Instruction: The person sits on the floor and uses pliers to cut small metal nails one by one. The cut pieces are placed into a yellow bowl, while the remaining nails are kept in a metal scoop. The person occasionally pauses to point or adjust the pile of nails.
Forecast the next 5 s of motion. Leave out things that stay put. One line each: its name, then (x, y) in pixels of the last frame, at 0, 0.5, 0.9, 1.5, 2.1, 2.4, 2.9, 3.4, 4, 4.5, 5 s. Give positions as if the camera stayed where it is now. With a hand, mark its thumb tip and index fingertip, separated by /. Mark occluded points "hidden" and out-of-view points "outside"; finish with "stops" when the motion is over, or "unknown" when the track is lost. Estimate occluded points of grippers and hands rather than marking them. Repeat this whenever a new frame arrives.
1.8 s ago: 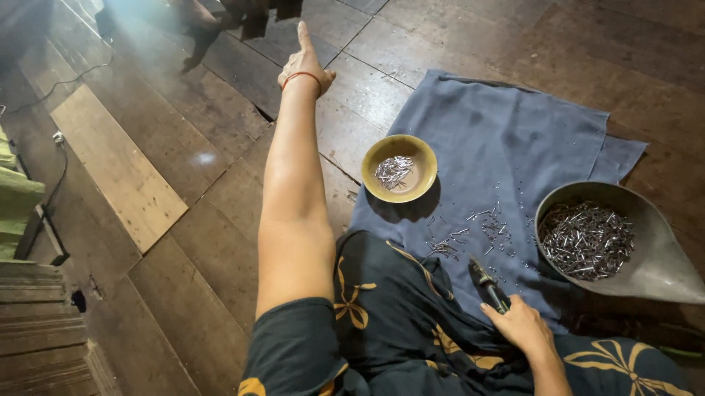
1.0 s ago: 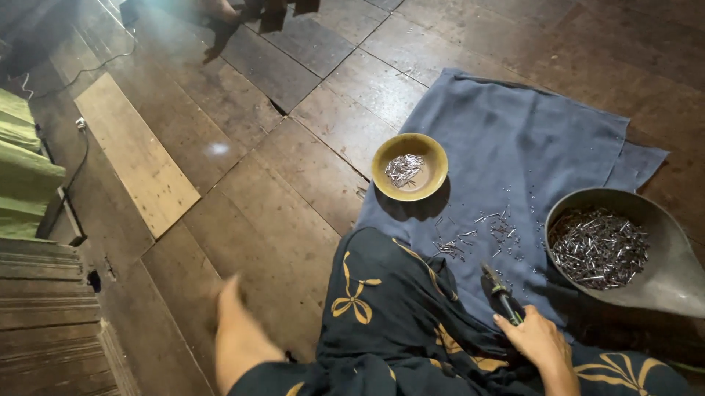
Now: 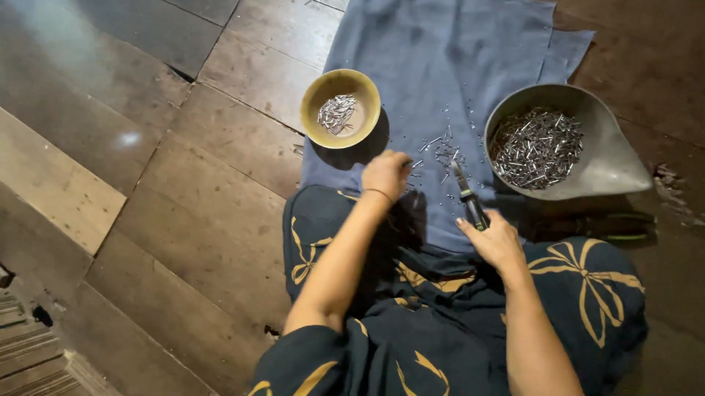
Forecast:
black and green cutting pliers: (468, 197) (461, 198) (460, 192) (431, 210) (438, 207) (437, 206) (439, 209) (439, 216) (438, 216) (455, 208) (455, 207)
small metal nail: hidden hidden (416, 162) (414, 163) (424, 168) (428, 172) (436, 176) (440, 184) (439, 186) hidden hidden
left hand: (400, 178)/(404, 163) (415, 172)/(414, 172) (416, 173)/(413, 164) (415, 171)/(406, 166) (428, 174)/(425, 168) (431, 171)/(426, 170) (437, 177)/(434, 177) (438, 184)/(437, 185) (434, 186)/(434, 187) (352, 130)/(345, 124) (388, 168)/(385, 164)
right hand: (460, 221)/(480, 216) (455, 220)/(476, 214) (476, 205)/(461, 207) (440, 220)/(438, 216) (447, 207)/(424, 217) (449, 207)/(422, 219) (449, 207)/(424, 228) (418, 225)/(413, 239) (416, 232)/(414, 241) (434, 216)/(432, 223) (434, 218)/(435, 226)

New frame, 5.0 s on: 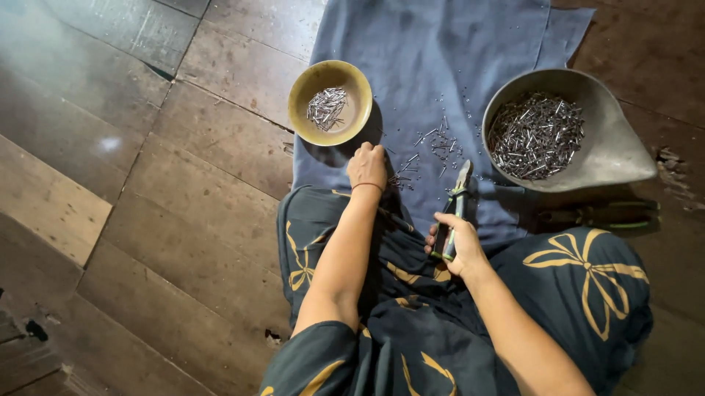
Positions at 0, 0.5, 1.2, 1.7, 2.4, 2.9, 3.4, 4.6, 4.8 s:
black and green cutting pliers: (455, 201) (455, 200) (446, 190) (443, 193) (434, 197) (437, 197) (434, 199) (438, 204) (436, 205)
small metal nail: hidden hidden (415, 159) (410, 154) (415, 158) (414, 158) (428, 163) (437, 173) (433, 168)
left hand: (383, 161)/(380, 157) (412, 159)/(408, 160) (412, 162)/(414, 152) (406, 157)/(410, 149) (415, 160)/(416, 156) (413, 160)/(417, 156) (424, 164)/(424, 161) (434, 172)/(435, 170) (434, 169)/(433, 166)
right hand: (434, 213)/(434, 222) (432, 215)/(434, 224) (448, 206)/(434, 202) (447, 212)/(435, 204) (436, 208)/(436, 202) (447, 197)/(423, 208) (455, 197)/(417, 214) (418, 220)/(415, 237) (438, 205)/(417, 228)

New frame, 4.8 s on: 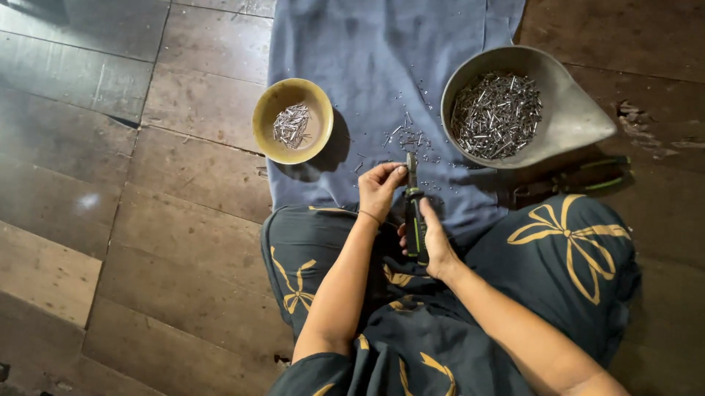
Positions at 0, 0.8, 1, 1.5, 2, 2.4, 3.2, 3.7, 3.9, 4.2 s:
small metal nail: (405, 166) (406, 167) (409, 167) (412, 173) (415, 180) (412, 176) (395, 166) stops
left hand: (405, 167)/(405, 164) (404, 167)/(402, 164) (407, 168)/(404, 166) (412, 173)/(410, 175) (412, 180)/(411, 182) (411, 174)/(410, 175) (397, 166)/(397, 162) stops
right hand: (415, 202)/(400, 228) (426, 191)/(394, 210) (418, 197)/(395, 216) (402, 217)/(394, 232) (402, 225)/(401, 239) (402, 222)/(401, 236) (417, 210)/(417, 201) (423, 198)/(406, 210) (416, 214)/(413, 211) (419, 200)/(406, 217)

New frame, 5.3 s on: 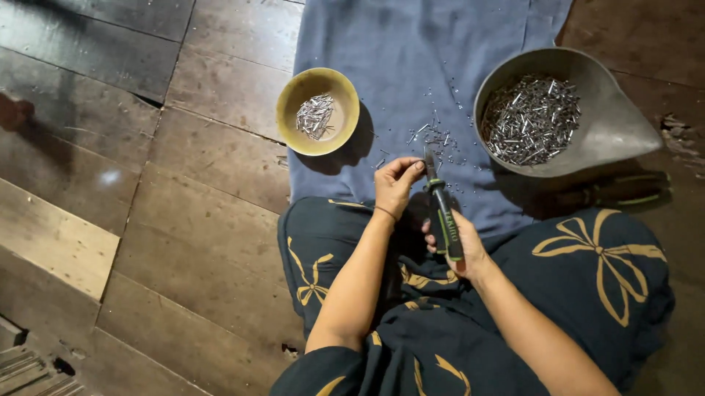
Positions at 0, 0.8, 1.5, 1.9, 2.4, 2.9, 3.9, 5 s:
black and green cutting pliers: (438, 196) (433, 194) (430, 200) (439, 195) (448, 192) (443, 192) (434, 194) (433, 211)
small metal nail: (424, 163) (416, 161) (411, 157) (425, 160) hidden hidden (418, 159) (426, 175)
left hand: (422, 162)/(421, 159) (413, 160)/(414, 161) (407, 157)/(410, 158) (421, 161)/(421, 160) (214, 286)/(205, 304) (410, 164)/(402, 147) (414, 161)/(418, 158) (423, 176)/(424, 178)
right hand: (441, 205)/(428, 218) (446, 206)/(436, 207) (434, 217)/(433, 200) (449, 199)/(423, 212) (450, 201)/(435, 199) (445, 207)/(436, 203) (443, 208)/(429, 200) (414, 229)/(416, 238)

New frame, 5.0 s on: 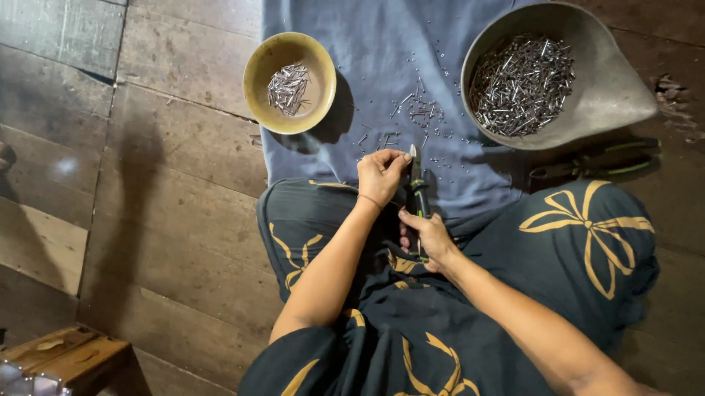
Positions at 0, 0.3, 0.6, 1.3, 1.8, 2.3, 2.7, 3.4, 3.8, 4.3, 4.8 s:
black and green cutting pliers: (418, 192) (413, 192) (415, 188) (680, 87) outside outside outside outside (527, 83) (512, 138) (491, 152)
metal scoop of nails: (545, 77) (545, 77) (545, 77) (545, 77) (588, 45) (620, 17) stops
left hand: (406, 156)/(407, 158) (405, 157)/(405, 159) (332, 120)/(328, 124) (452, 97)/(436, 89) (508, 70)/(512, 43) (508, 74)/(489, 47) (237, 199)/(231, 191) (297, 260)/(270, 246) (300, 257)/(274, 244) (304, 258)/(275, 245) (299, 249)/(273, 241)
right hand: (398, 212)/(400, 221) (396, 217)/(399, 221) (399, 214)/(401, 208) (622, 117)/(662, 122) (651, 110)/(678, 114) (689, 103)/outside (668, 137)/outside outside (544, 120)/(557, 85) (508, 166)/(524, 136) (489, 183)/(509, 157)

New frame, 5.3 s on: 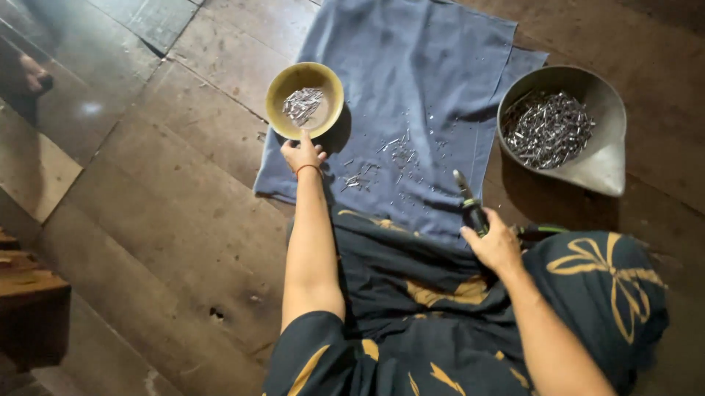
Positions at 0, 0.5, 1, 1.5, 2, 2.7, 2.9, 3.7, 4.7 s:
black and green cutting pliers: (470, 206) (477, 189) (476, 187) (477, 186) (474, 184) (475, 187) (475, 185) (468, 187) (448, 200)
yellow bowl: (304, 101) (335, 94) (389, 104) stops
left hand: (305, 130)/(289, 139) (325, 136)/(308, 127) (340, 146)/(329, 129) (416, 198)/(414, 174) (350, 147)/(341, 120) (367, 140)/(355, 135) (345, 152)/(345, 146) (388, 182)/(386, 176) (418, 172)/(421, 169)
right hand: (464, 228)/(483, 209) (463, 209)/(479, 195) (463, 208)/(480, 194) (464, 209)/(482, 192) (462, 208)/(480, 192) (462, 209)/(479, 192) (463, 209)/(480, 192) (457, 205)/(470, 193) (455, 199)/(443, 202)

